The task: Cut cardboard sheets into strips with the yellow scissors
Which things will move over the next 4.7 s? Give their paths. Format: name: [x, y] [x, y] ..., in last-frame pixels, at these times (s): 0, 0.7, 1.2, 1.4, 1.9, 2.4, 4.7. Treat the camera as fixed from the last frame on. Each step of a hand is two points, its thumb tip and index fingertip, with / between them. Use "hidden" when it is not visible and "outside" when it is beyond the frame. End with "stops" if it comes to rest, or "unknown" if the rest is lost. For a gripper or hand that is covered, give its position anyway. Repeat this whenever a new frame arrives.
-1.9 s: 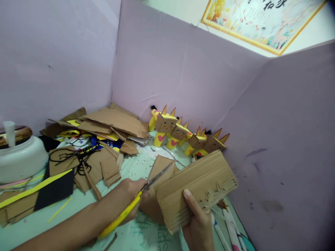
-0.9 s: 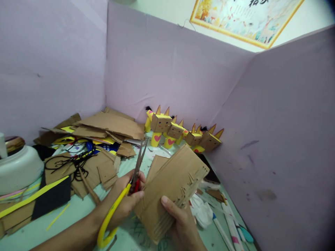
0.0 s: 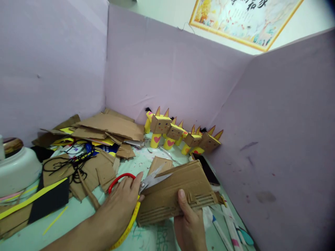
yellow and red scissors: [139, 190] [139, 190] [137, 191] [141, 190] [142, 190] [143, 189] [141, 174]
printed cardboard sheet with torn corrugated edge: [177, 193] [175, 195] [174, 195] [173, 198] [172, 199] [172, 199] [160, 206]
left hand: [134, 192]/[140, 176] [140, 191]/[141, 183] [141, 191]/[138, 188] [143, 190]/[145, 182] [148, 193]/[144, 184] [147, 193]/[146, 184] [152, 171]/[146, 183]
right hand: [183, 188]/[187, 177] [181, 193]/[182, 179] [181, 192]/[184, 178] [179, 195]/[182, 181] [176, 198]/[179, 185] [179, 196]/[181, 184] [176, 196]/[170, 178]

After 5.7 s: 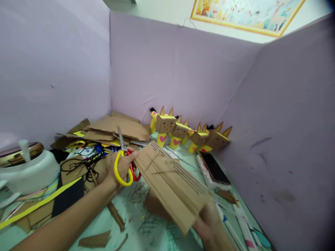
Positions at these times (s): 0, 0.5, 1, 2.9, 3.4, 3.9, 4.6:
yellow and red scissors: [125, 155] [141, 174] [143, 174] hidden [156, 195] stops
printed cardboard sheet with torn corrugated edge: [171, 184] [190, 177] [192, 178] [222, 171] [222, 172] [223, 172] [216, 175]
left hand: [138, 152]/[133, 151] [156, 170]/[150, 167] [160, 176]/[153, 169] unknown
right hand: [188, 182]/[181, 181] [188, 180]/[193, 169] [187, 182]/[189, 172] [205, 179]/[209, 167] [203, 180]/[208, 168] [203, 182]/[210, 170] [195, 186]/[198, 171]

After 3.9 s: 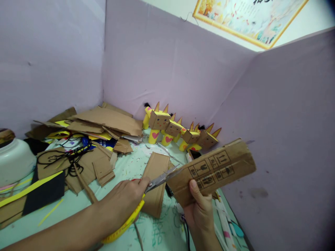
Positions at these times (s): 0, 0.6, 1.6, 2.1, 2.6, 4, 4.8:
yellow and red scissors: [145, 192] [145, 190] [145, 192] [141, 186] [149, 200] [146, 187] [146, 188]
printed cardboard sheet with torn corrugated edge: [211, 171] [204, 173] [200, 173] [193, 170] [209, 171] [187, 177] [185, 176]
left hand: [134, 205]/[150, 188] [139, 200]/[150, 187] [136, 202]/[144, 196] [147, 183]/[144, 187] [142, 211]/[152, 198] [133, 198]/[145, 186] [141, 192]/[146, 186]
right hand: [192, 179]/[199, 168] [184, 183]/[188, 169] [182, 183]/[186, 170] [180, 180]/[184, 170] [187, 177]/[191, 171] [166, 188]/[168, 180] [166, 188]/[169, 180]

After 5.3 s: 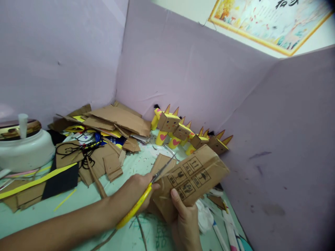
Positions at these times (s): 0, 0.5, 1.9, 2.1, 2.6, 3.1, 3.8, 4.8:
yellow and red scissors: [150, 186] [135, 158] [149, 186] [150, 185] [150, 187] [141, 170] [133, 164] [137, 167]
printed cardboard sheet with torn corrugated edge: [189, 181] [180, 184] [181, 191] [181, 192] [181, 193] [170, 197] [164, 186] [164, 168]
left hand: [155, 185]/[151, 189] [146, 159]/[144, 162] [150, 193]/[152, 190] [148, 189]/[151, 187] [148, 186]/[149, 187] [152, 173]/[147, 172] [141, 159]/[138, 157] [148, 172]/[147, 167]
right hand: [174, 190]/[177, 180] [175, 190]/[178, 176] [200, 182]/[197, 171] [199, 183]/[197, 171] [199, 183]/[198, 173] [193, 181]/[189, 174] [200, 187]/[197, 175] [178, 190]/[174, 173]

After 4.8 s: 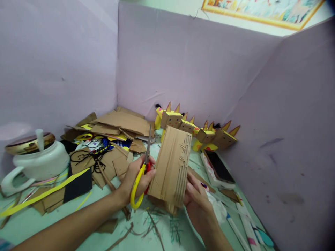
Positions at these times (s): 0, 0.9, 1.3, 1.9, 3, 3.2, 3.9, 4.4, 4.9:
yellow and red scissors: [144, 167] [133, 149] [128, 148] [121, 146] [144, 166] [149, 170] [147, 172] [148, 173] [143, 168]
printed cardboard sheet with torn corrugated edge: [171, 166] [166, 192] [141, 208] [129, 209] hidden hidden hidden hidden hidden
plain rectangular cardboard piece: [165, 206] [165, 206] [165, 206] [169, 170] [164, 175] [168, 174] [165, 175] [166, 174] [164, 167]
left hand: [155, 171]/[153, 167] [146, 146]/[142, 149] [134, 162]/[138, 155] [127, 159]/[132, 152] unknown
right hand: [186, 186]/[181, 169] [173, 213]/[167, 199] [186, 187]/[182, 186] [183, 176]/[187, 164] [178, 177]/[178, 181] [180, 176]/[180, 181] [167, 181]/[168, 176] [167, 182]/[168, 175] [183, 177]/[172, 185]

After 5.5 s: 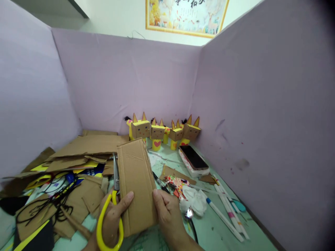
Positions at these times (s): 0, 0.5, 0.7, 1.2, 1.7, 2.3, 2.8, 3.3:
yellow and red scissors: [115, 197] [127, 207] [121, 201] [108, 187] [108, 195] [89, 181] [117, 202] [117, 201]
plain rectangular cardboard piece: [137, 187] [150, 206] [149, 208] [135, 217] [122, 238] [138, 174] [153, 191] [154, 190]
left hand: [134, 192]/[133, 184] [146, 209]/[147, 190] [133, 194]/[136, 197] [123, 185]/[124, 181] [117, 218]/[123, 197] [106, 178]/[103, 172] [133, 197]/[127, 192] [130, 194]/[127, 195]
right hand: [155, 190]/[154, 208] [154, 189]/[150, 183] [153, 192]/[147, 187] [139, 219]/[133, 211] [146, 244]/[146, 229] [187, 161]/[179, 154] [158, 183]/[158, 179] [160, 181]/[158, 176]

